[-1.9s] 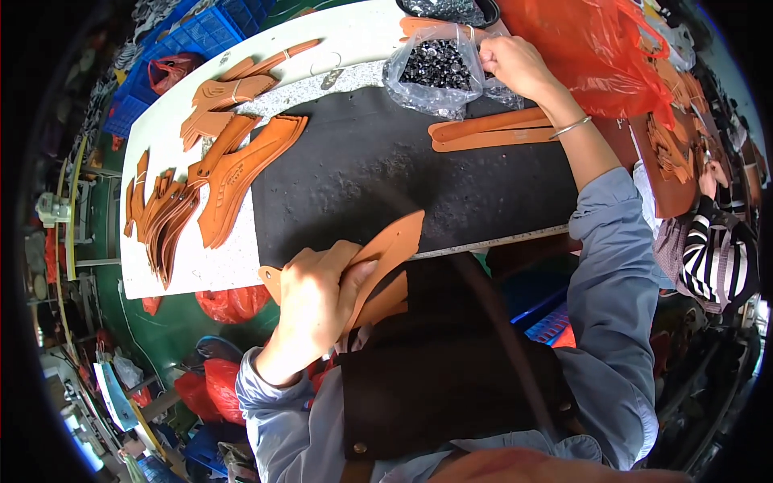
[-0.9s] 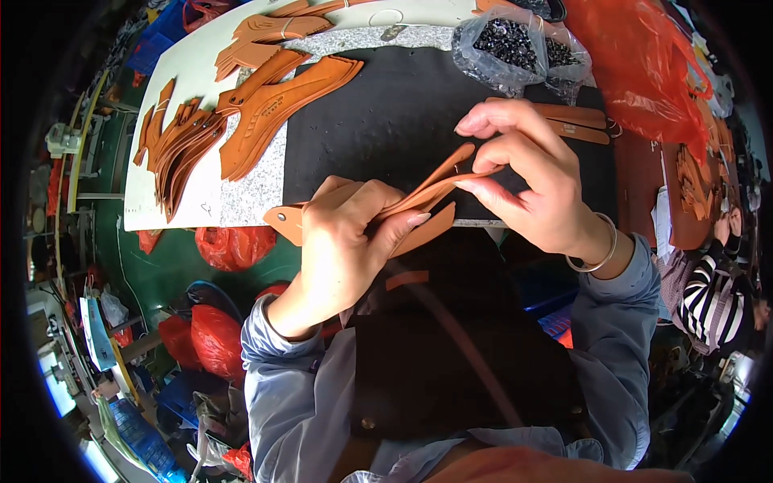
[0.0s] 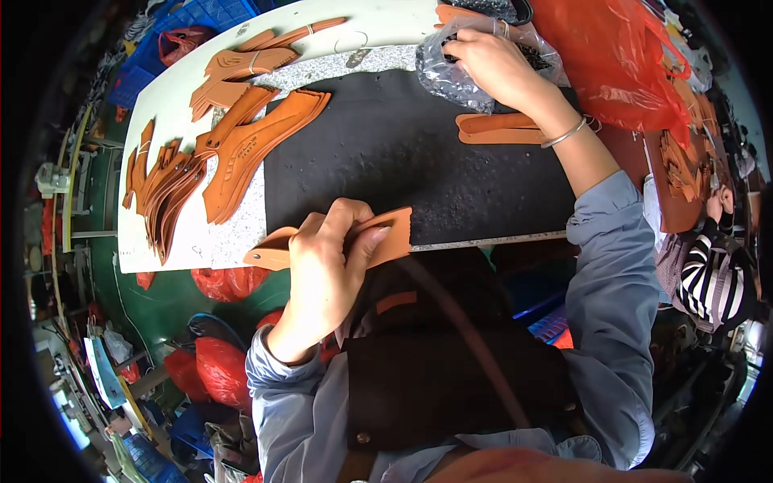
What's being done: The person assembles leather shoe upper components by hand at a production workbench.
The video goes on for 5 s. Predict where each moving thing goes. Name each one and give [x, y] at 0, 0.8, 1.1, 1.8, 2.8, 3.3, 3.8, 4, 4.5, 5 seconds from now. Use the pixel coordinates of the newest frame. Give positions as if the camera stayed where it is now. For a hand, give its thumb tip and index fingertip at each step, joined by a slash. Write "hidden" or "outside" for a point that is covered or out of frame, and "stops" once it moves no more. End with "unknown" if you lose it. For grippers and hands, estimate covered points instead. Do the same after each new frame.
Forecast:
tan leather shoe upper: [362, 242] [311, 253] [303, 255] [306, 265] [250, 213] [171, 196] hidden hidden hidden hidden
tan leather shoe upper: [251, 141] [251, 141] [251, 141] [251, 141] [251, 141] [251, 141] [307, 150] [415, 176] [417, 187] [413, 178]
narrow tan leather strap: [498, 122] [498, 122] [498, 122] [498, 122] [498, 122] [498, 122] [516, 121] [515, 123] [524, 157] [432, 205]
left hand: [380, 229]/[365, 221] [419, 266]/[397, 254] [418, 272]/[392, 257] [411, 260]/[384, 250] [261, 184]/[238, 183] [206, 170]/[192, 161] [267, 212]/[255, 195] [375, 208]/[366, 202] [366, 262]/[367, 237] [362, 259]/[371, 234]
right hand: [459, 60]/[452, 51] [401, 231]/[404, 234] [399, 234]/[408, 237] [394, 269]/[394, 227] [337, 244]/[294, 162] [504, 163]/[489, 122] [560, 127]/[560, 117] [539, 125]/[535, 111] [567, 147]/[574, 153] [456, 178]/[461, 176]

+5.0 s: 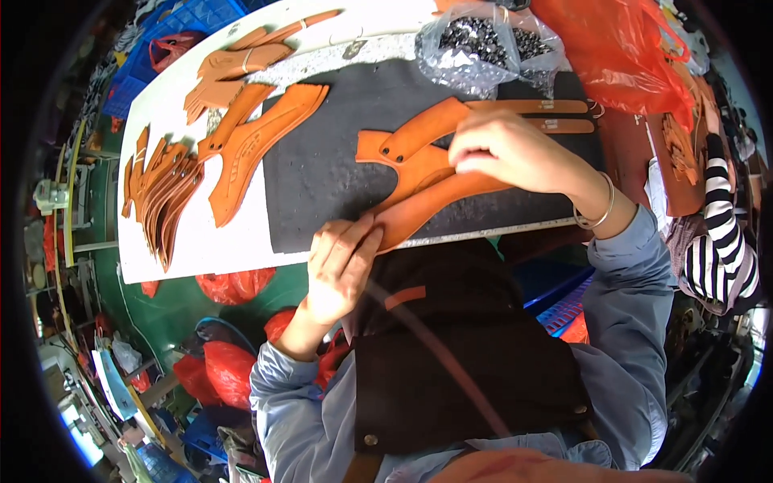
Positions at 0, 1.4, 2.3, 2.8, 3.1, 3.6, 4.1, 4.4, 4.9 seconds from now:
tan leather shoe upper: [417, 169] [419, 190] [411, 196] [435, 190] [431, 194] [430, 195] [420, 203] [402, 209] [406, 245]
narrow tan leather strap: [441, 196] [443, 188] [414, 214] [456, 176] [460, 172] [461, 175] [438, 219] [421, 215] [392, 210]
left hand: [369, 255]/[377, 229] [385, 212]/[383, 197] [397, 233]/[397, 201] [394, 233]/[388, 220] [398, 243]/[393, 231] [402, 246]/[399, 232] [406, 261]/[410, 243] [410, 254]/[395, 246] [403, 254]/[384, 247]
right hand: [462, 167]/[467, 165] [460, 143]/[476, 140] [425, 218]/[442, 207] [484, 49]/[479, 34] [469, 32]/[467, 30] [450, 34]/[446, 28] [440, 168]/[415, 165] [398, 217]/[404, 220] [394, 279]/[401, 237]

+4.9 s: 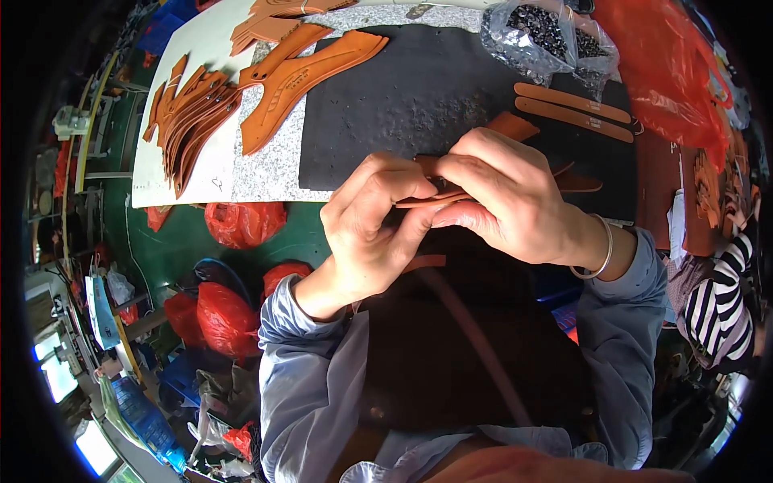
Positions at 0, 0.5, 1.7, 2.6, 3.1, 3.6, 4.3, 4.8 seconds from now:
tan leather shoe upper: [453, 187] [412, 153] [436, 185] [421, 190] [413, 186] [406, 185] [347, 181] [350, 202]
narrow tan leather strap: [441, 148] [409, 137] hidden [447, 164] [380, 161] [323, 162] [316, 149] [337, 173]
left hand: [444, 200]/[429, 186] [304, 163]/[277, 155] [434, 183]/[418, 182] [455, 196]/[431, 185] [438, 174]/[422, 161] [431, 178]/[416, 165] [471, 216]/[455, 194] [466, 213]/[442, 197]
right hand: [429, 225]/[446, 181] [509, 158]/[523, 150] [594, 34]/[591, 25] [486, 159]/[520, 158] [512, 44]/[511, 35] [535, 11]/[526, 5] [464, 172]/[463, 184] [449, 228]/[464, 183]

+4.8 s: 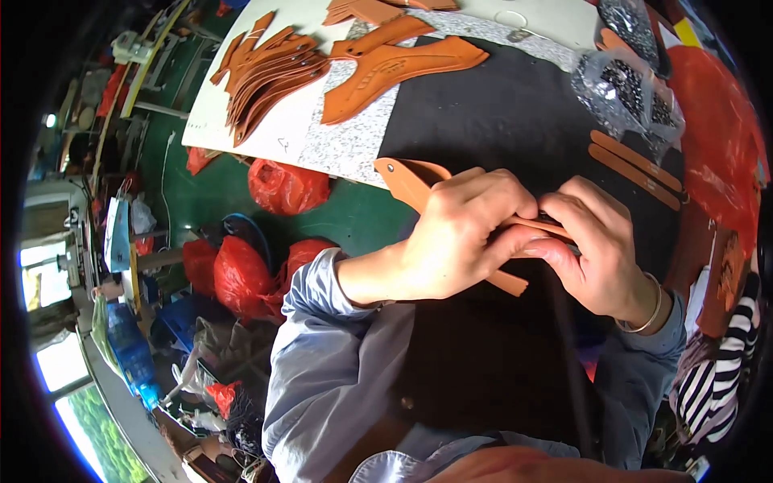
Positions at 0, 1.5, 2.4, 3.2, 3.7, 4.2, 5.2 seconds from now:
tan leather shoe upper: [386, 65] [537, 174] [537, 171] [539, 178] [544, 181] [557, 181] [539, 187]
narrow tan leather strap: [636, 159] [622, 154] [551, 204] [558, 177] [554, 187] [582, 172] hidden
left hand: [534, 238]/[520, 218] [488, 181]/[483, 171] [453, 215]/[479, 198] [507, 181]/[511, 170] [526, 215]/[542, 184] [498, 192]/[509, 180] [524, 219]/[529, 206]
right hand: [519, 247]/[543, 211] [645, 170]/[645, 160] [655, 105]/[654, 94] [598, 182]/[604, 182] [546, 206]/[567, 201] [620, 84]/[623, 67] [529, 194]/[531, 200]

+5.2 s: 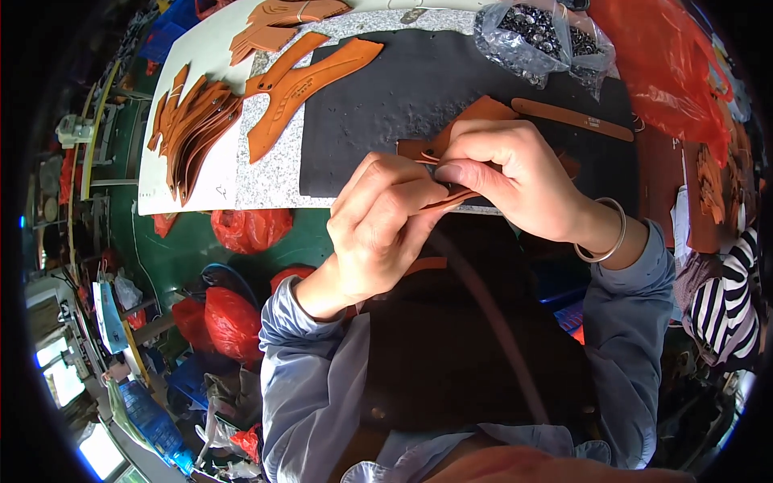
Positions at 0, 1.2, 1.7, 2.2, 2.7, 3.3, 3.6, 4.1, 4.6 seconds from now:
tan leather shoe upper: [457, 163] [415, 199] [421, 199] [426, 192] [424, 197] [409, 195] [407, 199] [404, 187] [350, 194]
narrow tan leather strap: hidden hidden hidden hidden hidden hidden [322, 182] [319, 163] [317, 165]
left hand: [447, 202]/[440, 189] [410, 196]/[406, 184] [429, 195]/[417, 190] [431, 185]/[419, 178] [443, 188]/[434, 175] [440, 185]/[421, 170] [439, 188]/[423, 175] [451, 191]/[431, 179] [472, 226]/[454, 202]
right hand: [441, 175]/[451, 180] [572, 45]/[572, 35] [575, 32]/[573, 26] [582, 23]/[579, 18] [469, 165]/[481, 153] [476, 99]/[476, 96] [535, 25]/[529, 20] [494, 92]/[477, 92] [456, 185]/[457, 191]

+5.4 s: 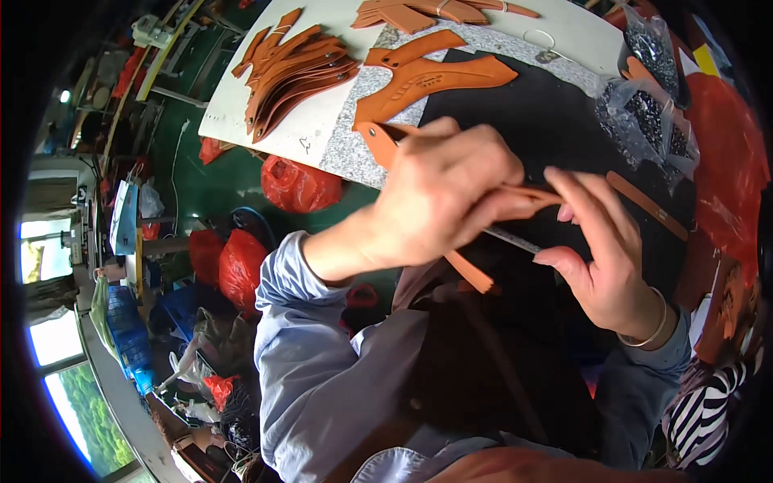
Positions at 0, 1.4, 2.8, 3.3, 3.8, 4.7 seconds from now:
tan leather shoe upper: [417, 78] [559, 206] [565, 198] [569, 205] [578, 213] [561, 205]
narrow tan leather strap: [649, 205] [637, 195] [587, 197] [567, 222] [613, 226] hidden
left hand: [523, 207]/[507, 185] [496, 237]/[505, 188] [536, 205]/[542, 187] [547, 242]/[571, 209] [536, 237]/[547, 221] [548, 249]/[548, 234]
right hand: [532, 254]/[552, 173] [669, 226]/[662, 219] [585, 225]/[595, 222] [558, 227]/[581, 227] [626, 106]/[627, 97] [554, 218]/[555, 220]

